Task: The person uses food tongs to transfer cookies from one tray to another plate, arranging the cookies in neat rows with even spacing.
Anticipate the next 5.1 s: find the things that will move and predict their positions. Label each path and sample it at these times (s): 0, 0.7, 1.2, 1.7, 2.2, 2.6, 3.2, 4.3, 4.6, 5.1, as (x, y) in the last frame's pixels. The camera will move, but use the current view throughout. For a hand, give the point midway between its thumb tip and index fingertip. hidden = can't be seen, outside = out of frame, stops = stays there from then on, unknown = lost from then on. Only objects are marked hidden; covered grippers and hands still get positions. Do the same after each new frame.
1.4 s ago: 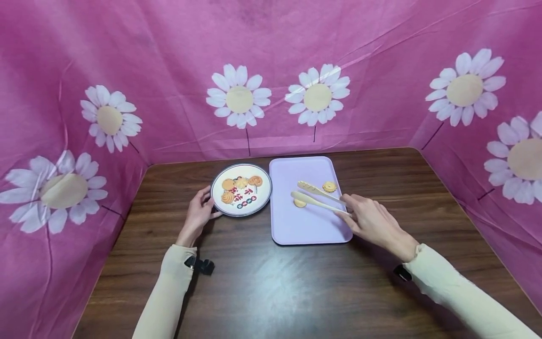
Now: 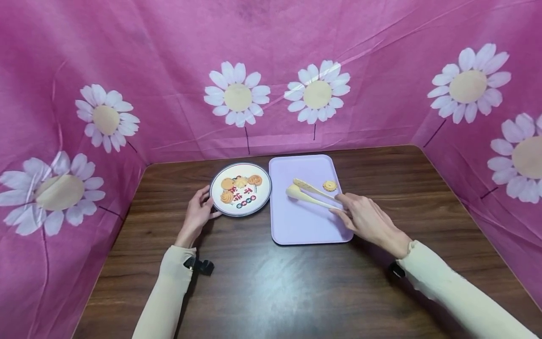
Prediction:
cream food tongs: (317, 196) (281, 188) (262, 197) (262, 196) (262, 192) (283, 182) (329, 180) (339, 193) stops
round pale yellow cookie: (295, 189) (235, 203) (235, 203) (241, 197) stops
right hand: (341, 210) (307, 200) (284, 206) (283, 205) (284, 202) (306, 193) (355, 192) (363, 206) (363, 206) (368, 209)

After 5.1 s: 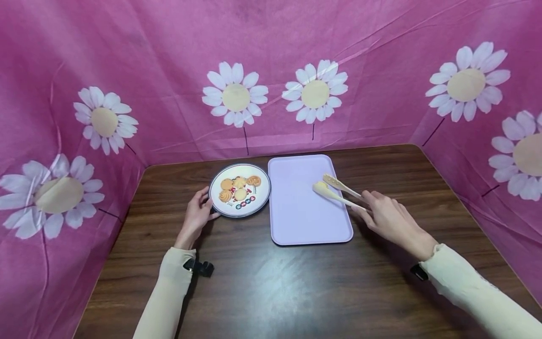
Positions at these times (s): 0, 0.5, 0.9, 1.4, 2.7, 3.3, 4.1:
cream food tongs: (341, 192) (342, 193) (340, 190) (319, 183) (274, 191) (273, 191) (330, 170)
round yellow swirl cookie: (322, 186) (322, 186) (320, 182) (298, 176) (255, 193) stops
right hand: (367, 208) (369, 210) (367, 206) (344, 197) (296, 199) (296, 199) (350, 182)

